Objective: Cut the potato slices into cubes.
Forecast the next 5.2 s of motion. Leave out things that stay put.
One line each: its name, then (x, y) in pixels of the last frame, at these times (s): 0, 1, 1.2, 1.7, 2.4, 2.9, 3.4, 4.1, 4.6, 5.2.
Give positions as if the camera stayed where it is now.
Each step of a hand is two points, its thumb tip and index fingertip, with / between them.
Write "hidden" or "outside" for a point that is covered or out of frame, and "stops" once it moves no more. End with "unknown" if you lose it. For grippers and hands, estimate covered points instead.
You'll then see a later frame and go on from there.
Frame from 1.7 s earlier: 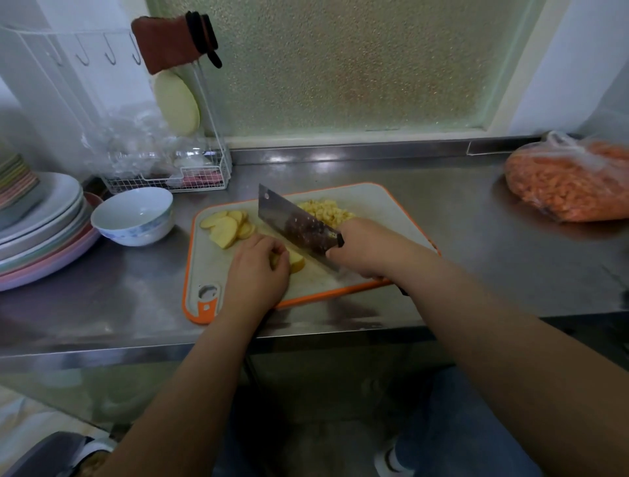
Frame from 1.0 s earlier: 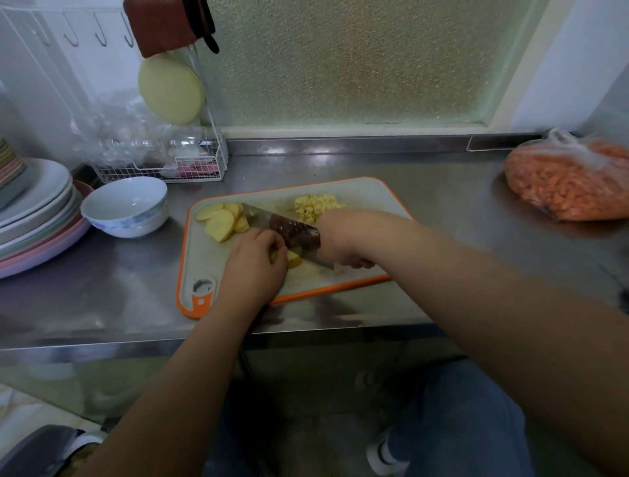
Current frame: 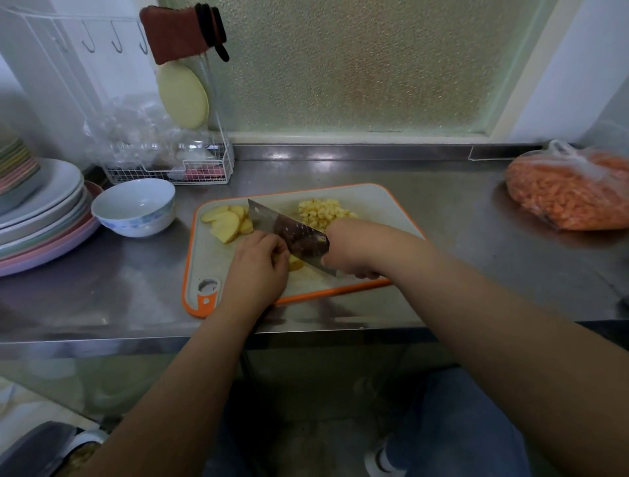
cleaver with black handle: (305, 242) (309, 234) (305, 243) (296, 244) (297, 245) (293, 242) (291, 249) (291, 258) (304, 240) (305, 238)
left hand: (283, 252)/(283, 252) (282, 253)/(283, 255) (279, 254)/(281, 255) (282, 254)/(283, 257) (307, 228)/(300, 235) (297, 234)/(293, 241) (299, 248)/(301, 253) (296, 253)/(299, 233) (253, 187)/(255, 192) (283, 260)/(279, 258)
right hand: (334, 255)/(339, 260) (328, 248)/(342, 255) (330, 255)/(331, 259) (315, 261)/(316, 254) (311, 253)/(323, 256) (307, 251)/(328, 234) (305, 259)/(325, 241) (296, 266)/(318, 245) (315, 248)/(324, 248) (323, 243)/(335, 254)

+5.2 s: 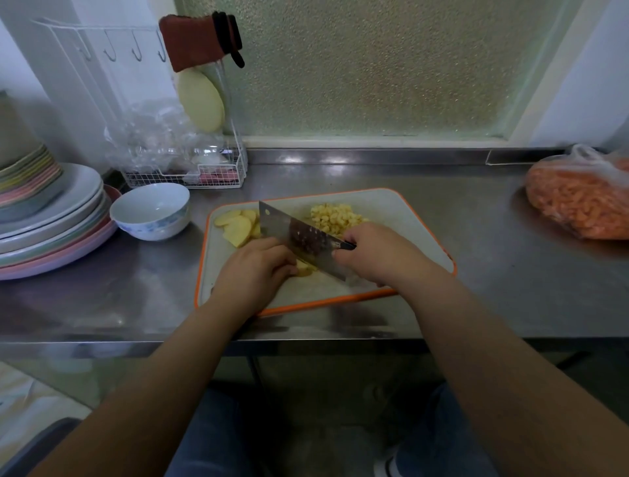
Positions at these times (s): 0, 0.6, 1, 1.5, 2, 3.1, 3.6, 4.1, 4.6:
cleaver with black handle: (316, 245) (312, 244) (314, 251) (315, 244) (308, 254) (313, 243) (301, 261) (318, 251) (350, 222)
left hand: (294, 267)/(290, 264) (293, 260)/(293, 261) (293, 261)/(293, 262) (289, 262)/(287, 265) (287, 262)/(288, 264) (279, 230)/(273, 221) (327, 221)/(298, 254) (343, 206)/(320, 217) (304, 270)/(320, 223)
right hand: (335, 250)/(347, 262) (331, 249)/(344, 260) (336, 258)/(339, 263) (326, 259)/(337, 265) (323, 263)/(331, 266) (325, 253)/(340, 257) (314, 268)/(323, 248) (326, 258)/(341, 254) (362, 239)/(377, 241)

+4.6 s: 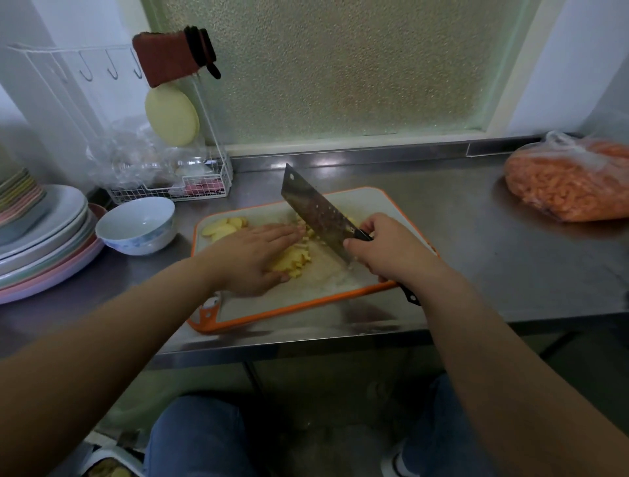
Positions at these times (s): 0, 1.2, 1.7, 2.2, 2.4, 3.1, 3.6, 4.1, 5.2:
cleaver with black handle: (331, 222) (322, 244) (314, 246) (315, 240) (311, 237) (303, 245) (312, 235) (300, 250) (302, 255)
left hand: (291, 273)/(305, 226) (309, 267)/(273, 236) (303, 264)/(285, 233) (307, 270)/(294, 259) (307, 268)/(294, 259) (304, 270)/(292, 264) (304, 273)/(288, 261) (304, 271)/(289, 264) (299, 272)/(286, 264)
right hand: (344, 238)/(359, 239) (337, 248)/(345, 251) (328, 252)/(336, 260) (328, 246)/(339, 253) (326, 243)/(335, 251) (323, 252)/(325, 256) (327, 239)/(334, 246) (323, 256)/(324, 259) (320, 261)/(322, 266)

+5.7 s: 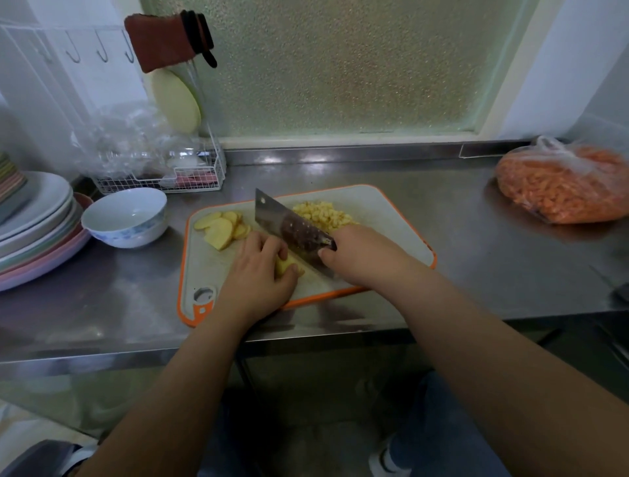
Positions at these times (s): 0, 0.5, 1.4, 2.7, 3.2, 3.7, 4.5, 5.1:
cleaver with black handle: (307, 241) (298, 250) (296, 250) (291, 252) (305, 247) (286, 249) (289, 253) (284, 251)
left hand: (295, 268)/(283, 258) (289, 270)/(282, 266) (284, 270)/(276, 266) (275, 262)/(272, 262) (277, 262)/(273, 263) (270, 263)/(270, 261) (270, 264)/(270, 264) (268, 265)/(265, 261)
right hand: (322, 245)/(333, 253) (316, 257)/(321, 265) (314, 255)/(321, 262) (310, 259)/(318, 267) (317, 255)/(329, 262) (301, 255)/(312, 261) (299, 260)/(312, 265) (298, 258)/(311, 269)

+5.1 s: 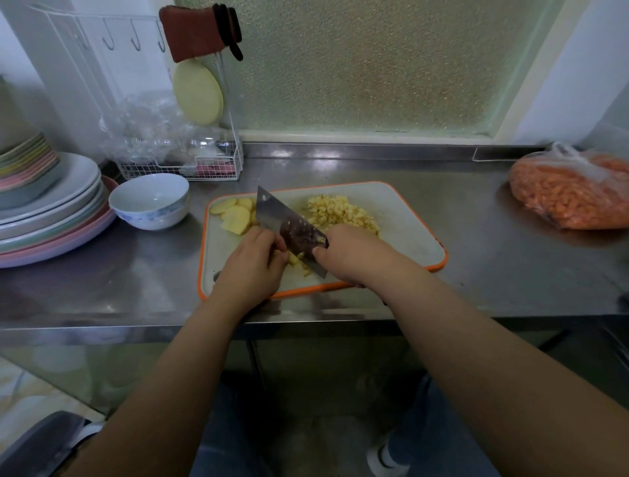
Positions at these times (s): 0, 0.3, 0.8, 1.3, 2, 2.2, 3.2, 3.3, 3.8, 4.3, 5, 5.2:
cleaver with black handle: (302, 239) (307, 232) (302, 243) (309, 245) (311, 225) (315, 227) (348, 225) (349, 222) (362, 223) (360, 232) (409, 230) (421, 231)
pile of potato cubes: (341, 213) (341, 213) (341, 213) (341, 213) (341, 213) (341, 213) (356, 204) (359, 202) (353, 213) (349, 203) (354, 232) (349, 229)
left hand: (285, 253)/(283, 249) (288, 254)/(287, 248) (290, 256)/(288, 255) (287, 254)/(288, 255) (291, 255)/(288, 256) (283, 247)/(280, 248) (263, 234)/(262, 226) (266, 230)/(265, 220) (323, 228)/(333, 176) (367, 235)/(398, 208) (350, 210)/(375, 189) (337, 206)/(366, 185)
right hand: (316, 246)/(327, 258) (320, 240)/(333, 252) (323, 255)/(328, 263) (322, 251)/(335, 259) (322, 235)/(331, 250) (330, 238)/(338, 253) (365, 233)/(377, 245) (365, 229)/(379, 243) (379, 220)/(395, 210) (382, 235)/(399, 213) (423, 239)/(443, 230) (436, 242)/(456, 235)

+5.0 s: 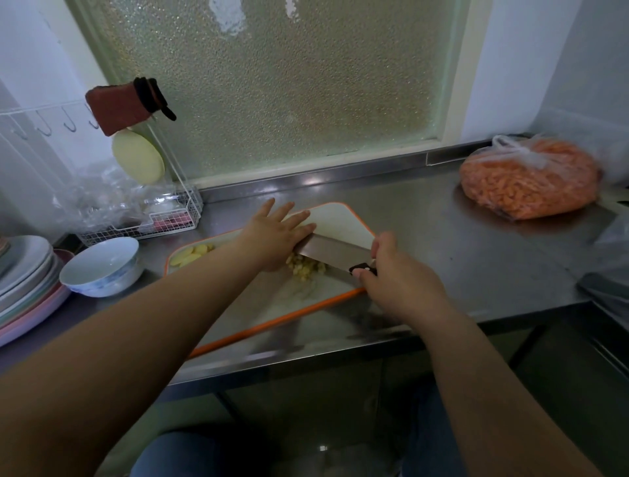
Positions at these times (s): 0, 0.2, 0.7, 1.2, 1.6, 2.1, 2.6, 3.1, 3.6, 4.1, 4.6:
cleaver with black handle: (341, 257) (351, 256) (356, 240) (344, 234) (337, 229) (313, 233) (267, 248) (251, 253) (247, 259) (251, 258) (258, 260)
pile of potato cubes: (307, 262) (303, 259) (303, 253) (298, 246) stops
bunch of broad potato slices: (193, 255) (193, 255) (193, 255) (193, 255) (193, 255) (193, 255) (193, 259) (193, 261) (187, 261) (199, 257) (225, 273)
left hand: (293, 243)/(316, 218) (281, 241)/(307, 215) (300, 241)/(294, 222) (294, 218)/(291, 206) (293, 215)/(293, 216) (232, 230)/(216, 215) (211, 272)/(188, 240) (199, 264)/(186, 254) (184, 262)/(182, 246) (200, 260)/(192, 241) (218, 281)/(223, 249)
right hand: (354, 264)/(374, 251) (367, 265)/(386, 255) (374, 255)/(393, 253) (367, 240)/(364, 247) (361, 235)/(354, 242) (339, 236)/(333, 245) (291, 248)/(292, 254) (276, 255)/(276, 261) (271, 258)/(271, 264) (275, 258)/(275, 265) (281, 258)/(277, 261)

